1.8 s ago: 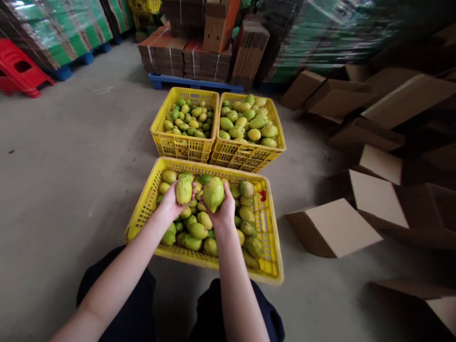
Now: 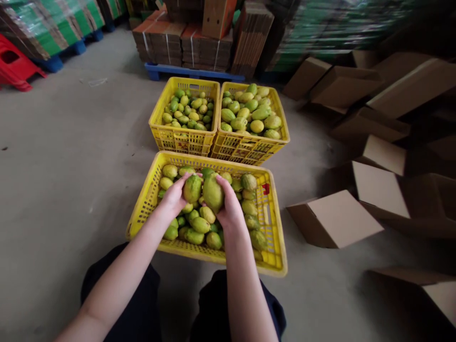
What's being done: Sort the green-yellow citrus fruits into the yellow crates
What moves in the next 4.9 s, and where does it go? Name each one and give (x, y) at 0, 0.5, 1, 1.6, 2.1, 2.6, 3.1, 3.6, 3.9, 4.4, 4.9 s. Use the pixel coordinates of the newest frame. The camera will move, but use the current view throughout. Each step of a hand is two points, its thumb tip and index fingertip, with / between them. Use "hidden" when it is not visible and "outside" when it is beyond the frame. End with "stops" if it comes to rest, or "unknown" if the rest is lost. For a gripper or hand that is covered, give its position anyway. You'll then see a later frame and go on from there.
small yellow-green citrus fruit: (192, 188) (192, 177) (183, 169) (184, 174) (183, 183) (188, 176) (184, 179) (182, 180) (178, 179) (183, 183) (190, 172)
large yellow-green pointed citrus fruit: (213, 192) (223, 186) (227, 180) (218, 183) (214, 188) (213, 185) (210, 191) (213, 189) (216, 189) (222, 186) (223, 180)
left hand: (189, 171)/(198, 169) (187, 170)/(201, 173) (194, 180)/(182, 161) (180, 169)/(184, 165) (180, 175)/(189, 177) (188, 171)/(187, 168) (175, 167)/(188, 168) (175, 166)/(187, 167) (177, 164)/(183, 169) (176, 171)/(190, 171) (196, 176)/(180, 162)
right hand: (216, 173)/(212, 180) (233, 172)/(220, 176) (213, 180)/(231, 168) (228, 174)/(223, 174) (225, 179)/(216, 179) (213, 178)/(216, 178) (222, 174)/(211, 178) (228, 175)/(215, 175) (227, 173)/(215, 175) (232, 175)/(223, 174) (213, 179)/(226, 171)

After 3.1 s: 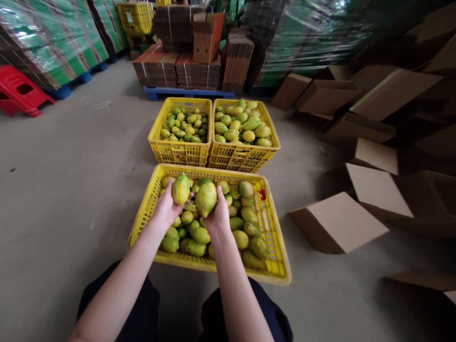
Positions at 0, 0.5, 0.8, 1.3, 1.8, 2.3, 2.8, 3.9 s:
small yellow-green citrus fruit: (181, 189) (180, 190) (175, 189) (181, 193) (186, 182) (191, 181) stops
large yellow-green pointed citrus fruit: (206, 199) (209, 197) (212, 196) (217, 193) (217, 187) (212, 186) (210, 187) (210, 191)
left hand: (172, 178)/(184, 178) (173, 177)/(183, 177) (174, 175)/(179, 179) (173, 182)/(186, 181) (192, 185)/(177, 173) (196, 189)/(188, 172) (201, 190)/(194, 181) (203, 195)/(197, 181)
right hand: (216, 182)/(207, 187) (222, 183)/(210, 184) (220, 181)/(210, 183) (226, 183)/(217, 182) (207, 187)/(220, 179) (200, 193)/(217, 177) (207, 186)/(210, 184) (213, 183)/(209, 186)

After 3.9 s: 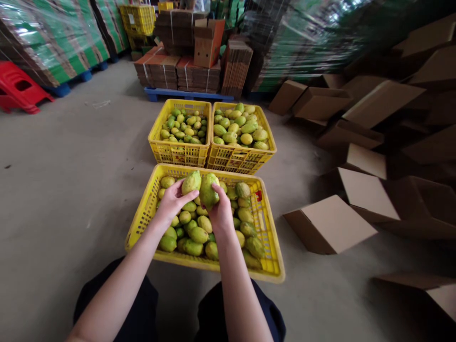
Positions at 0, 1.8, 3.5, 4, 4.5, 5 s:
small yellow-green citrus fruit: (191, 183) hidden hidden (181, 181) (173, 188) (182, 191)
large yellow-green pointed citrus fruit: (209, 190) (201, 191) (202, 199) (204, 185) (212, 191) (208, 196)
right hand: (212, 183)/(208, 186) (203, 183)/(203, 188) (212, 182)/(200, 189) (196, 190)/(211, 176) (222, 182)/(208, 177) (220, 186)/(211, 181)

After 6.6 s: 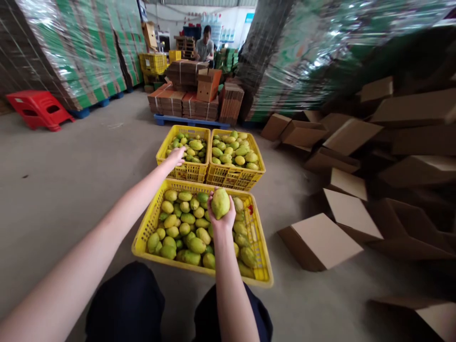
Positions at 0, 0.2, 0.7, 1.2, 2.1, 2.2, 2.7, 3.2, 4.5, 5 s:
large yellow-green pointed citrus fruit: (220, 202) (215, 205) (230, 197) hidden hidden hidden hidden hidden hidden hidden
large round green citrus fruit with a pale patch: (237, 204) (237, 204) (237, 204) (237, 204) (230, 179) (234, 183) (222, 214) (234, 190) (213, 202) (214, 201)
oval light green citrus fruit: hidden hidden hidden hidden hidden hidden hidden (197, 167) (194, 201) (194, 200)
left hand: (186, 151)/(186, 156) (187, 204)/(183, 207) (164, 240)/(170, 242) (147, 236)/(154, 238) (178, 221)/(177, 217) (184, 212)/(183, 209) (191, 214)/(188, 206) (196, 171)/(192, 172) (198, 208)/(197, 191) (197, 206)/(193, 195)
right hand: (227, 195)/(223, 185) (221, 199)/(215, 192) (231, 189)/(231, 188) (244, 169)/(242, 165) (232, 177)/(231, 178) (240, 176)/(235, 175) (224, 203)/(223, 204) (220, 190)/(233, 187) (203, 207)/(224, 187) (203, 207)/(224, 187)

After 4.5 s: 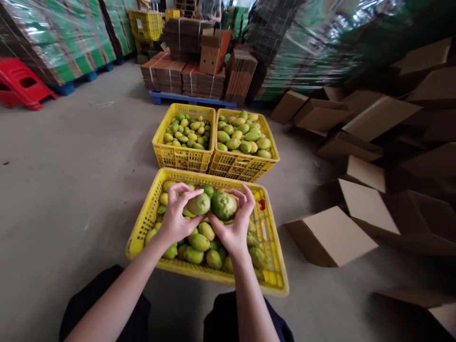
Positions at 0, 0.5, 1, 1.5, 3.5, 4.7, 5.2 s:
large round green citrus fruit with a pale patch: (224, 205) (225, 205) (224, 205) (224, 205) (210, 205) (213, 204) (219, 205)
oval light green citrus fruit: (199, 203) (199, 204) (199, 203) (200, 203) hidden (191, 191) (198, 197)
left hand: (203, 210)/(203, 191) (203, 209)/(198, 197) (197, 208)/(199, 201) (199, 208)/(203, 191) unknown
right hand: (210, 211)/(239, 186) (210, 211)/(238, 186) (209, 210)/(236, 185) (209, 210)/(235, 185) (204, 197)/(211, 199) (211, 199)/(212, 196) (226, 191)/(218, 197)

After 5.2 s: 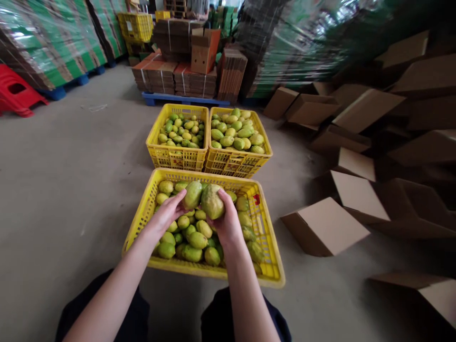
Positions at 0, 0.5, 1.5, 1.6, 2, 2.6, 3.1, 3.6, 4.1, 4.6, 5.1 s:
large round green citrus fruit with a pale patch: (213, 201) (211, 200) (207, 198) (205, 199) (210, 199) (213, 193) (209, 190) (209, 198) (202, 188) (180, 183) (185, 194)
oval light green citrus fruit: (192, 195) (190, 194) (186, 192) (185, 192) (187, 189) (188, 185) (185, 183) (184, 188) (182, 194) (199, 206) (212, 198)
left hand: (189, 189)/(192, 195) (199, 204)/(188, 185) (184, 183)/(189, 195) (182, 181)/(188, 195) (196, 195)/(188, 189) (192, 198)/(177, 179) (176, 180)/(185, 183) unknown

